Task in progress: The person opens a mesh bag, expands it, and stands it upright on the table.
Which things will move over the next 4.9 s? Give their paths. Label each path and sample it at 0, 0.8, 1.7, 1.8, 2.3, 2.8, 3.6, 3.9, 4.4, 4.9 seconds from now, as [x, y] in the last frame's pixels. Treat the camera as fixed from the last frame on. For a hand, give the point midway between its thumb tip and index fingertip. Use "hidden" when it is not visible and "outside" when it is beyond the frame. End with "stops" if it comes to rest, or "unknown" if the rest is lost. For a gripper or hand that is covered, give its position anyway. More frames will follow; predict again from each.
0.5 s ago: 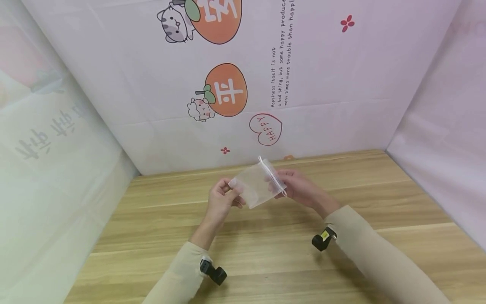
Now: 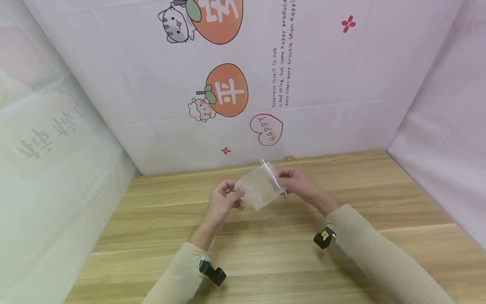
left hand: [247, 190] [243, 182] [246, 186] [246, 186] [241, 189] [245, 189] [248, 181] [249, 181] [254, 196] [255, 187]
right hand: [277, 181] [275, 181] [277, 179] [277, 179] [277, 176] [278, 173] [279, 178] [276, 179] [280, 172] [279, 172]

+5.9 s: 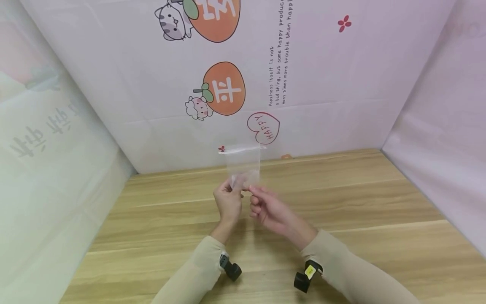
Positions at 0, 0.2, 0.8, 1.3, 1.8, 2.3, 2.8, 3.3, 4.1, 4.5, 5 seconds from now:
small translucent white mesh bag: [243, 167] [243, 168] [247, 168] [250, 173] [250, 176] [253, 179] [253, 175] [250, 173] [254, 176] [256, 179] [258, 183]
left hand: [249, 177] [249, 176] [251, 180] [254, 186] [257, 185] [258, 188] [258, 185] [257, 184] [243, 178] [246, 176] [249, 180]
right hand: [253, 189] [253, 191] [270, 156] [261, 166] [265, 160] [265, 169] [265, 151] [272, 165] [274, 169] [274, 173] [277, 178]

